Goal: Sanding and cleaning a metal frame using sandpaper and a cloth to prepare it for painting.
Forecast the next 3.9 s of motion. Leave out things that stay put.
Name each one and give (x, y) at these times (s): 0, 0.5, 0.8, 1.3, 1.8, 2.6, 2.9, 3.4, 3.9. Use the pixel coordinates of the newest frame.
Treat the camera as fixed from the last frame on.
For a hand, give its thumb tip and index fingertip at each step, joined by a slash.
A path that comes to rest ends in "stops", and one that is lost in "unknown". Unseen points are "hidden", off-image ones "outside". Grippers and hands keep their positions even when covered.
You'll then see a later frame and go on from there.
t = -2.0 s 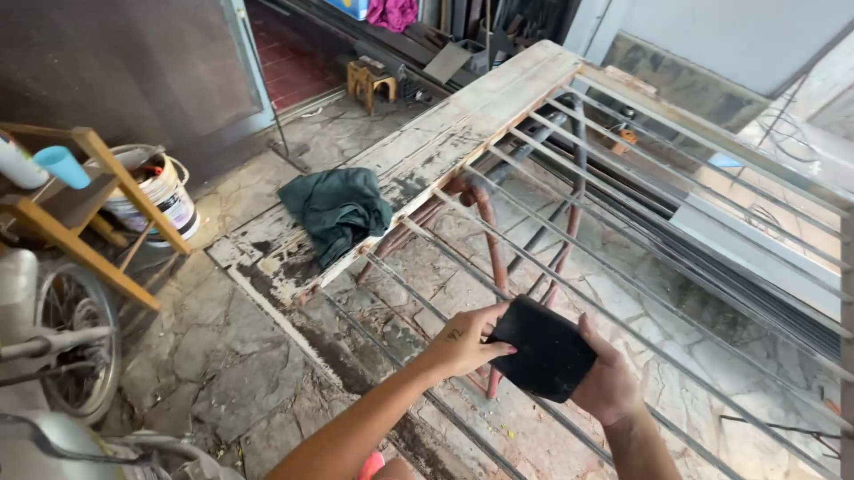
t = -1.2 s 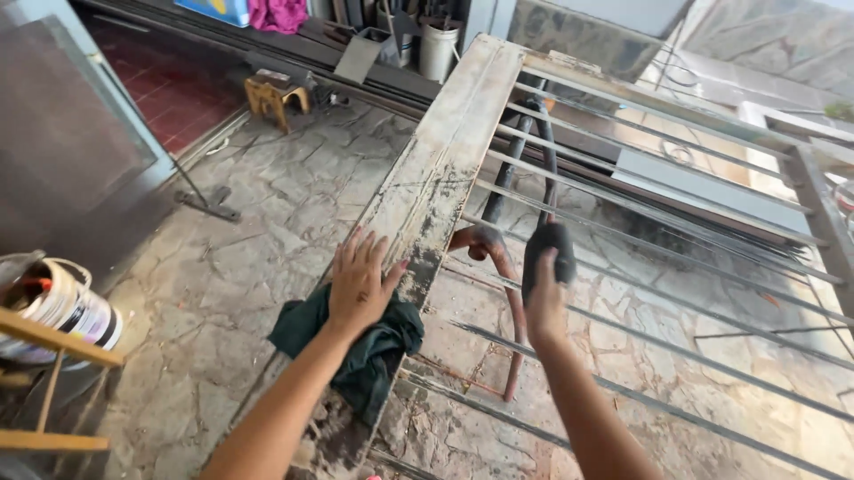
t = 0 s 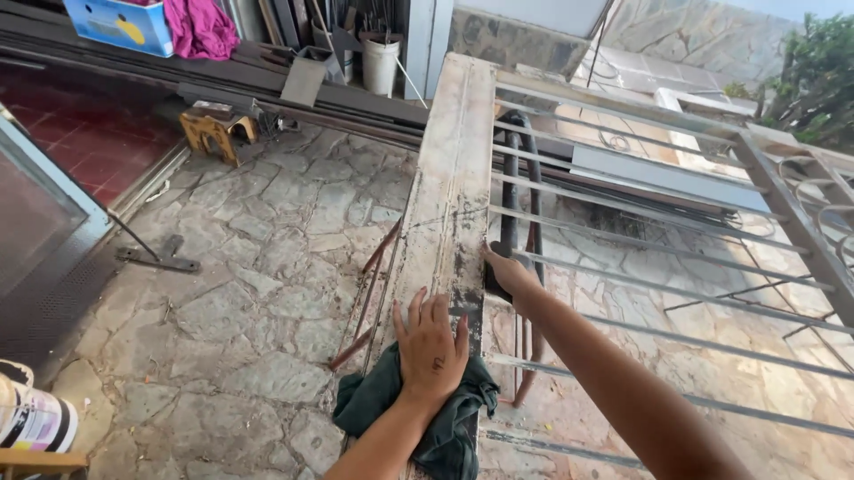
right hand: (479, 244)/(506, 266) (477, 235)/(486, 253) (475, 236)/(483, 256) (472, 233)/(479, 261) (486, 227)/(493, 249) (487, 230)/(480, 273) (482, 237)/(481, 280) (477, 259)/(478, 268) (467, 253)/(492, 247)

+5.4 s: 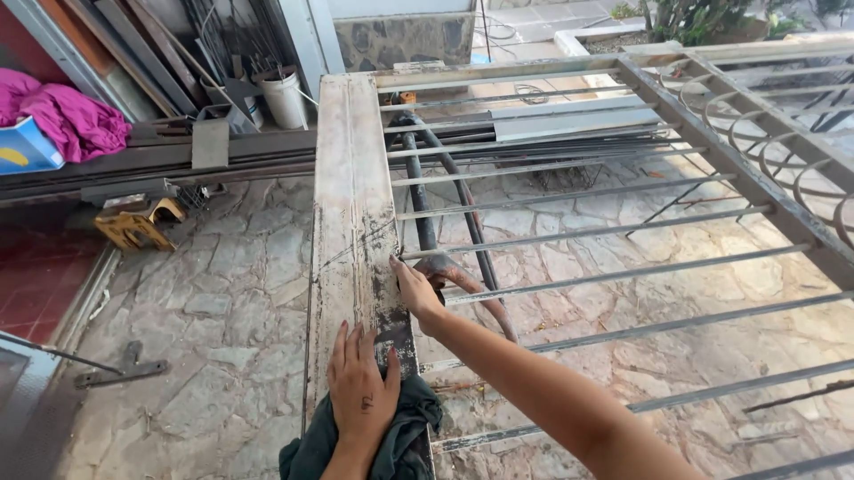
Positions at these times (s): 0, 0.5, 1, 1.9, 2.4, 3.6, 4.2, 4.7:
black sandpaper sheet: (432, 291) (409, 274) (408, 282) (406, 294) (400, 293) (412, 291) (412, 290) (421, 281)
right hand: (395, 258)/(394, 259) (368, 284)/(407, 278) (388, 258)/(401, 272) (380, 268)/(414, 280) (373, 257)/(394, 265) (391, 283)/(403, 285) (387, 274)/(398, 278) (406, 283)/(417, 265)

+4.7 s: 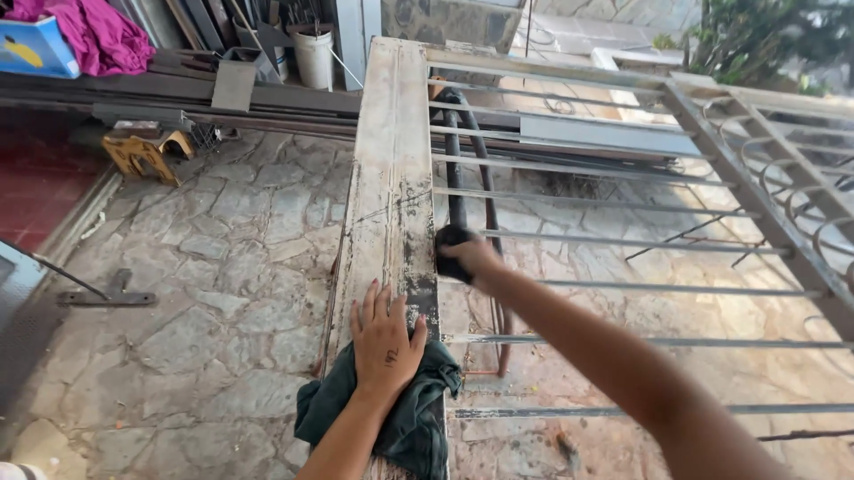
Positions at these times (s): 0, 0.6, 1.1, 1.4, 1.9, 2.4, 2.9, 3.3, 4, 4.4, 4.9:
black sandpaper sheet: (454, 253) (589, 261) (513, 273) (476, 218) (433, 229) (433, 231) (445, 229) (442, 232) (441, 228) (438, 227) (435, 221)
left hand: (422, 317)/(404, 299) (421, 312)/(406, 295) (428, 306)/(410, 290) (420, 304)/(404, 287) (410, 305)/(394, 283) (412, 305)/(388, 282) (408, 287)/(378, 280) (410, 302)/(385, 282) (411, 284)/(385, 270) (409, 309)/(387, 286) (410, 305)/(389, 287)
right hand: (441, 252)/(451, 238) (614, 238)/(591, 242) (551, 244)/(522, 263) (468, 237)/(465, 229) (414, 227)/(423, 242) (396, 237)/(430, 253) (427, 227)/(448, 239) (418, 229)/(446, 242) (406, 211)/(455, 234) (407, 239)/(443, 244) (410, 243)/(420, 246)

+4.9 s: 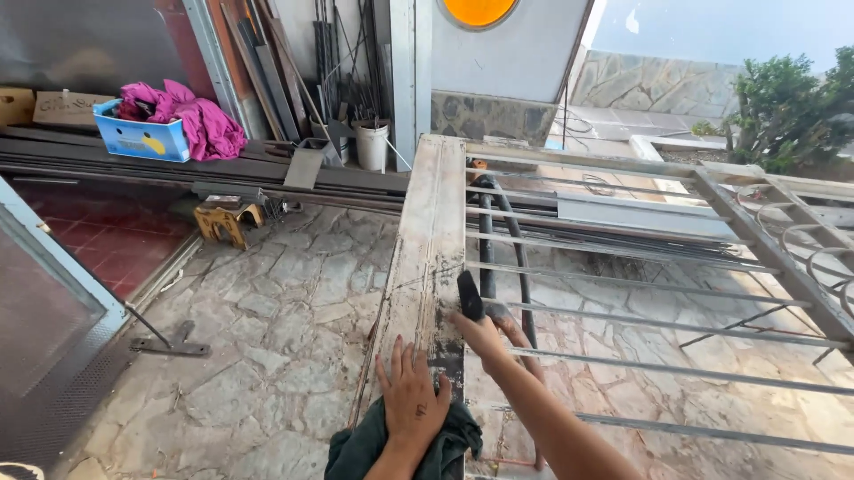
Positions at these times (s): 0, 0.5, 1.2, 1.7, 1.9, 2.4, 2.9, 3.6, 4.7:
black sandpaper sheet: (470, 296) (472, 296) (530, 284) (667, 386) (684, 404) (647, 431) (641, 449) (529, 320) (464, 308)
left hand: (444, 374)/(426, 356) (446, 373)/(426, 353) (443, 376)/(427, 357) (446, 377)/(433, 362) (445, 376)/(434, 360) (398, 361)/(389, 353) (449, 387)/(427, 381) (497, 425)/(477, 391) (469, 403)/(451, 374)
right hand: (446, 315)/(455, 319) (455, 312)/(462, 314) (559, 267)/(539, 278) (708, 369)/(670, 368) (729, 394)/(687, 390) (685, 415)/(646, 418) (676, 427)/(639, 427) (513, 331)/(512, 326) (453, 285)/(452, 303)

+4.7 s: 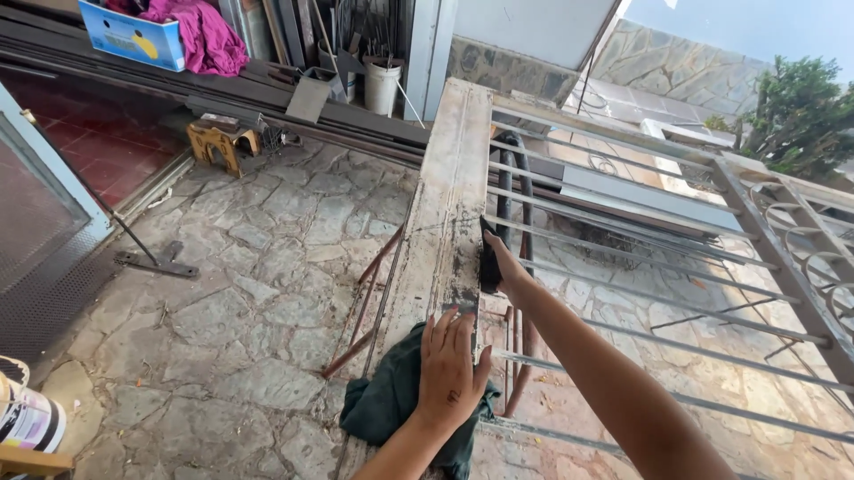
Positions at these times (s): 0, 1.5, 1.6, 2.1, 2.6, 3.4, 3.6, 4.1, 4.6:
black sandpaper sheet: (488, 259) (492, 259) (491, 259) (495, 266) (505, 260) (514, 260) (511, 259) (498, 255) (507, 245)
dark green cloth: (414, 397) (414, 397) (414, 397) (414, 397) (417, 395) (449, 251) (449, 257) (405, 403) (404, 392)
left hand: (489, 348)/(475, 319) (490, 354)/(474, 324) (490, 353)/(475, 324) (505, 365)/(490, 333) (453, 475)/(453, 384) (487, 282)/(484, 244) (484, 285)/(478, 254) (433, 455)/(430, 410) (417, 447)/(420, 406)
right hand: (484, 233)/(475, 252) (496, 236)/(494, 240) (489, 238)/(493, 253) (495, 244)/(487, 245) (514, 261)/(503, 266) (533, 251)/(507, 257) (528, 252)/(504, 263) (489, 243)/(477, 252) (487, 242)/(478, 261)

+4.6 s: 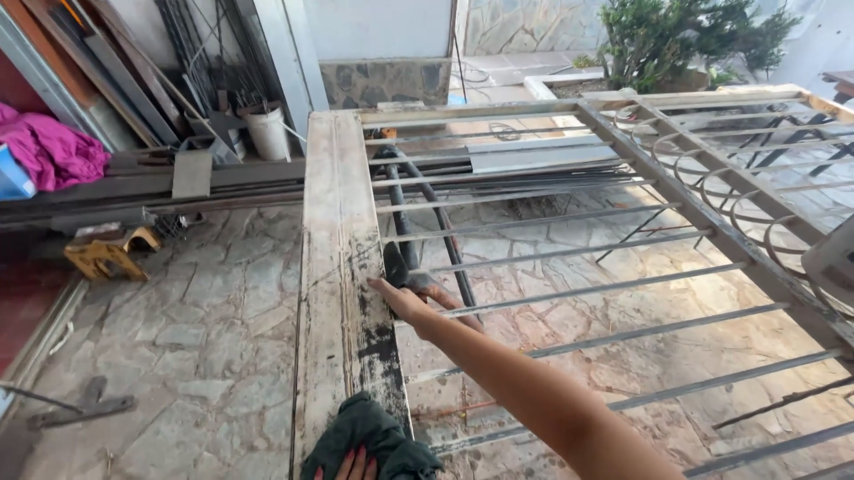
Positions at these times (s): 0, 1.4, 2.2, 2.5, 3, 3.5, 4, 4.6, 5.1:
dark green cloth: (367, 444) (367, 454) (362, 458) (360, 461) (360, 465) (357, 464) (362, 462) (363, 452) (361, 466)
right hand: (371, 277)/(380, 291) (371, 270)/(391, 289) (389, 278)/(388, 277) (389, 275)/(388, 272) (387, 270)/(393, 280) (378, 272)/(400, 288) (377, 269)/(401, 281) (383, 270)/(405, 291) (382, 278)/(405, 309)

